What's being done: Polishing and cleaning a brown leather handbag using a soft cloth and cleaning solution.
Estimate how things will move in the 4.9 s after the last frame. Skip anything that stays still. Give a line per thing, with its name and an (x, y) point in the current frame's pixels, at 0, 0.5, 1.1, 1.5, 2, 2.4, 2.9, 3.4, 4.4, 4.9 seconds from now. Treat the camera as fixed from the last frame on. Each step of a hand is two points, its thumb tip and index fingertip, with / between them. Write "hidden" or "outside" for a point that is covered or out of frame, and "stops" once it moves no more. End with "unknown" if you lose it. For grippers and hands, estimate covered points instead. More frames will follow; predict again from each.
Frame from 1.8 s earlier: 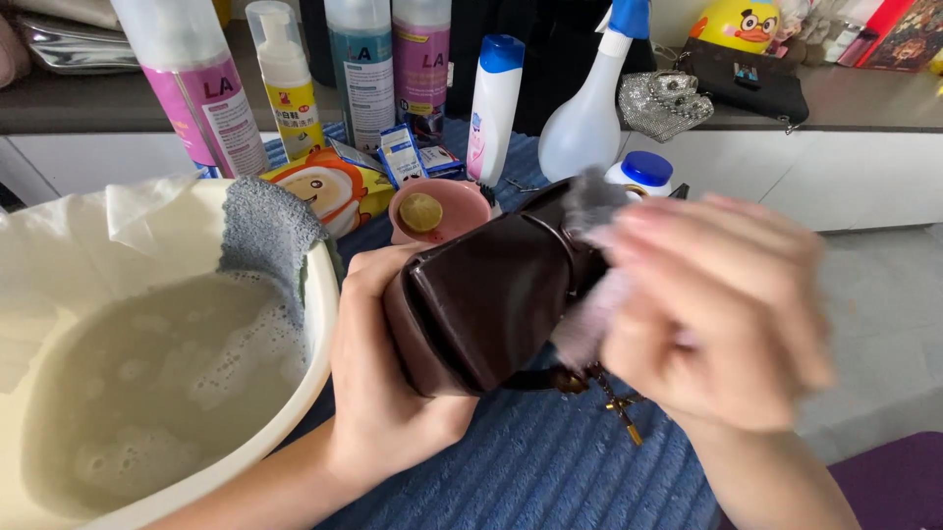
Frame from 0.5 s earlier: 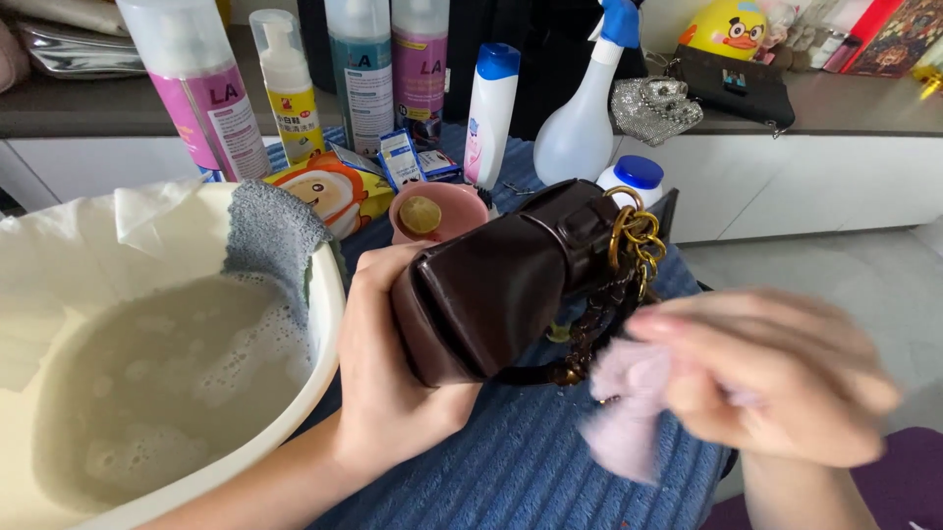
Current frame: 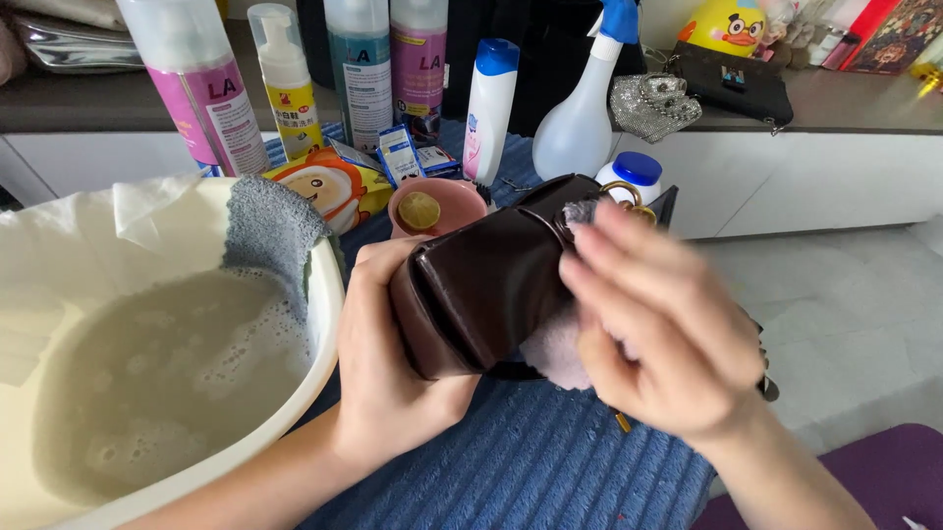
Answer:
brown leather handbag: (504, 275) (506, 277) (507, 275) (515, 280) (505, 276) (509, 275) (513, 283) (523, 278) (562, 260) (511, 272)
pink and grey cloth: (563, 339) (589, 313) (628, 301) (645, 349) (524, 432) (542, 348) (571, 392) (676, 388) outside (649, 454)
left hand: (477, 326)/(430, 256) (475, 330)/(431, 259) (479, 334)/(433, 260) (479, 334)/(433, 262) (473, 327)/(429, 259) (483, 330)/(429, 256) (487, 331)/(431, 258) (492, 340)/(420, 260) (429, 310)/(394, 249) (384, 290)/(435, 296)
right hand: (587, 295)/(576, 263) (602, 261)/(606, 247) (611, 252)/(627, 260) (694, 307)/(732, 295) (562, 436)/(568, 399) (547, 330)/(559, 323) (572, 351)/(574, 348) (682, 343)/(721, 289) (550, 473)/(524, 376) (704, 338)/(680, 272)

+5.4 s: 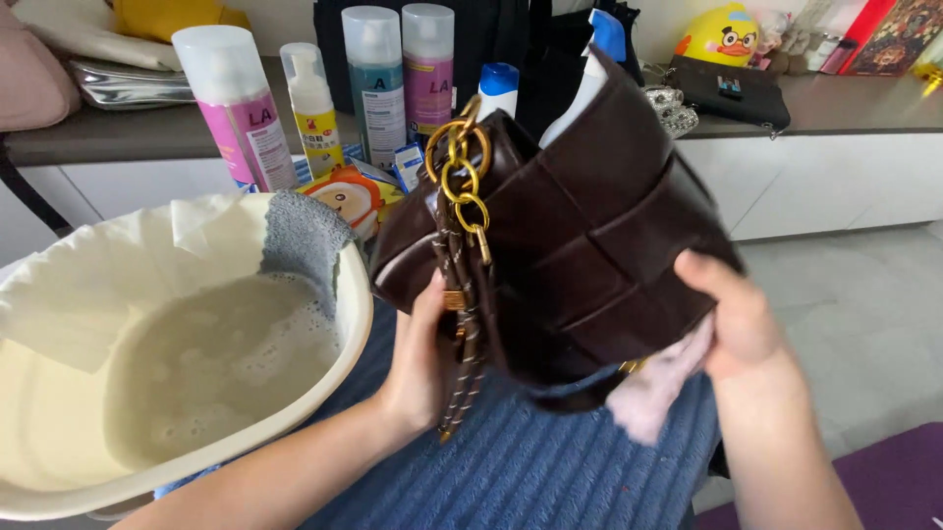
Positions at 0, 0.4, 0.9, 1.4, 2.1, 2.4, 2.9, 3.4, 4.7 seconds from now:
brown leather handbag: (553, 243) (579, 233) (524, 256) (506, 244) (564, 229) (529, 224) (492, 256) (563, 223) (538, 268)
pink and grey cloth: (659, 380) (692, 346) (661, 310) (683, 210) (566, 226) (509, 233) (552, 269) (406, 169) (618, 225)
left hand: (439, 273)/(473, 249) (375, 277)/(393, 213) (470, 264)/(422, 219) (459, 254)/(427, 218) (442, 267)/(440, 250) (394, 241)/(404, 203) (437, 200)/(463, 171) (397, 204)/(460, 151) (514, 266)/(506, 178)
right hand: (680, 267)/(653, 230) (713, 203)/(710, 133) (626, 162)/(655, 122) (656, 69)/(704, 17) (412, 333)/(411, 164) (469, 302)/(432, 250) (632, 180)/(659, 197) (455, 260)/(441, 189) (677, 143)/(671, 141)

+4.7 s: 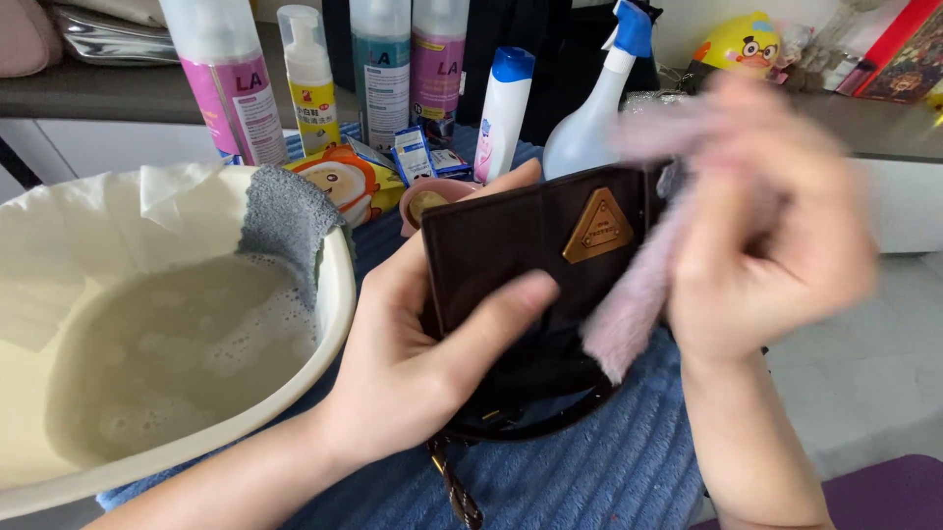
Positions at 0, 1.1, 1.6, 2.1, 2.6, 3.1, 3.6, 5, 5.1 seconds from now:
brown leather handbag: (560, 287) (544, 293) (556, 286) (539, 281) (522, 275) (533, 261) (528, 265) stops
pink and grey cloth: (656, 243) (617, 252) (665, 288) (595, 334) (561, 285) (678, 323) (613, 326) (584, 345) (584, 355)
left hand: (533, 284)/(530, 176) (518, 274)/(522, 179) (511, 270)/(523, 180) (494, 254)/(503, 165) (487, 247)/(490, 157) (473, 231)/(466, 143) (474, 235)/(473, 149) stops
right hand: (739, 152)/(735, 149) (661, 174)/(662, 167) (761, 236)/(740, 241) (640, 249)/(643, 277) (579, 259)/(598, 178) (731, 253)/(679, 267) (632, 336)/(616, 332) (599, 269)/(584, 257) (590, 278)/(581, 273)

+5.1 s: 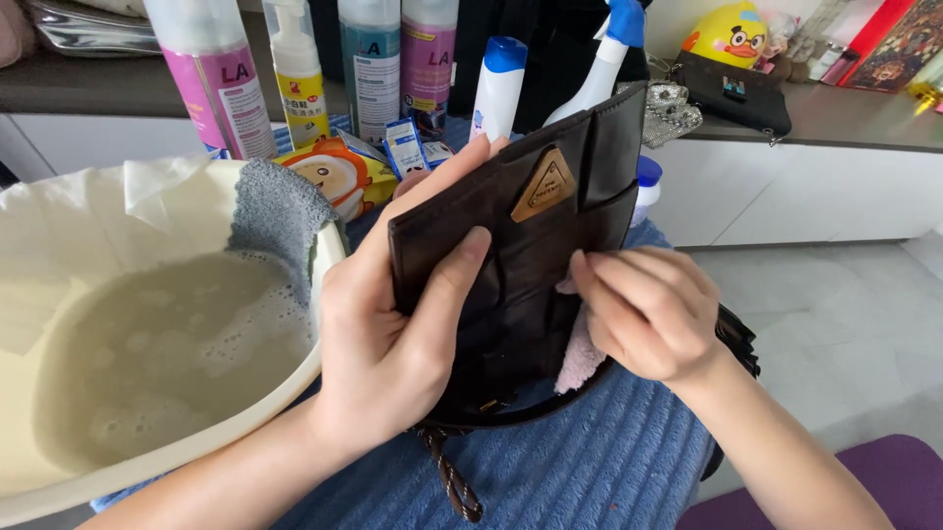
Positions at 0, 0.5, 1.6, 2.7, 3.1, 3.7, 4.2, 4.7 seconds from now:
brown leather handbag: (523, 262) (527, 263) (518, 277) (506, 271) (521, 265) (513, 271) stops
pink and grey cloth: (581, 346) (664, 246) (556, 153) (534, 253) (483, 381) (511, 381) (518, 318) (537, 317)
left hand: (475, 233)/(475, 143) (478, 235)/(469, 142) (473, 230)/(474, 205) (494, 239)/(463, 259) (487, 233)/(464, 244) (474, 229)/(449, 238) stops
right hand: (586, 269)/(577, 264) (752, 199)/(766, 179) (620, 222)/(650, 127) (610, 236)/(578, 226) (510, 395)/(482, 394) (518, 374)/(502, 369) (547, 302)/(547, 300) (532, 298)/(544, 300)

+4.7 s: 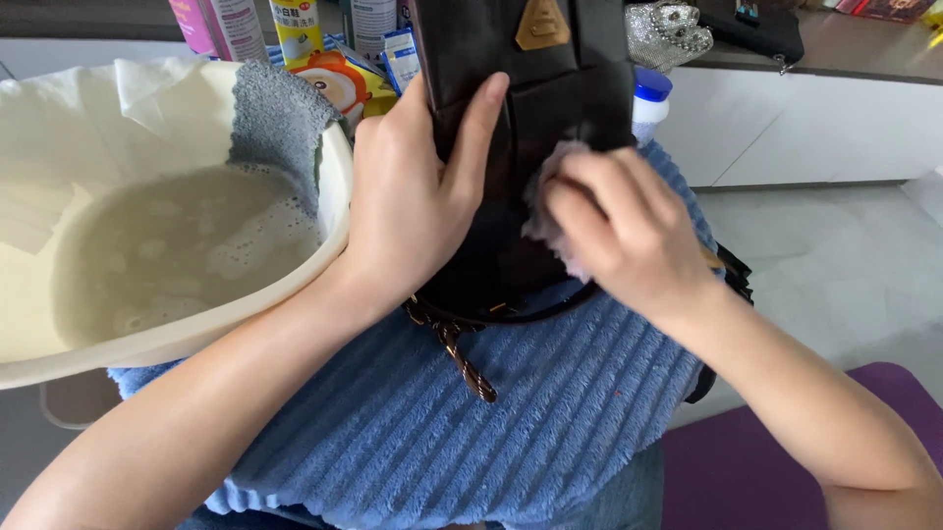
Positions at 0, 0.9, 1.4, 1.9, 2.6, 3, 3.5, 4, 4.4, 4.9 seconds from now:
brown leather handbag: (530, 132) (543, 148) (531, 143) (534, 143) (542, 149) (528, 141) (534, 145) stops
pink and grey cloth: (553, 206) (533, 239) (532, 136) (496, 259) (476, 272) (550, 234) (570, 231) (563, 235) (605, 217) (580, 240)
right hand: (547, 187)/(560, 188) (542, 212)/(539, 219) (552, 173)/(530, 155) (512, 272)/(504, 263) (502, 281)/(489, 278) (566, 228)/(563, 233) (591, 229)/(580, 232) (594, 241)/(576, 237) (616, 206)/(611, 209) (589, 243)/(582, 244)

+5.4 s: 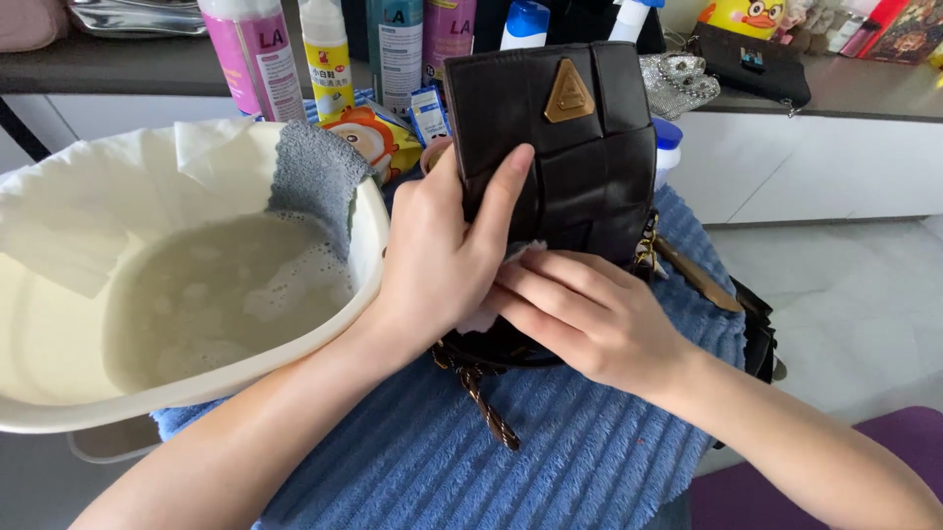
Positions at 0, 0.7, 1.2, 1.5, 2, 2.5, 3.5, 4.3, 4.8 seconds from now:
pink and grey cloth: (494, 294) (493, 316) (547, 322) (597, 255) (565, 291) (566, 289) (575, 280) (639, 228) (503, 302)
left hand: (522, 164)/(495, 180) (521, 166)/(499, 184) (521, 168)/(497, 176) (520, 166)/(494, 182) (527, 174)/(502, 165) (527, 173)/(502, 169) (530, 176)/(497, 184) (519, 172)/(496, 171) (514, 166)/(497, 151)
right hand: (514, 308)/(490, 290) (517, 320)/(494, 320) (573, 335)/(559, 332) (622, 243)/(607, 257) (583, 269)/(578, 291) (595, 286)/(578, 279) (600, 272)/(586, 275) (678, 189)/(654, 206) (509, 301)/(484, 307)

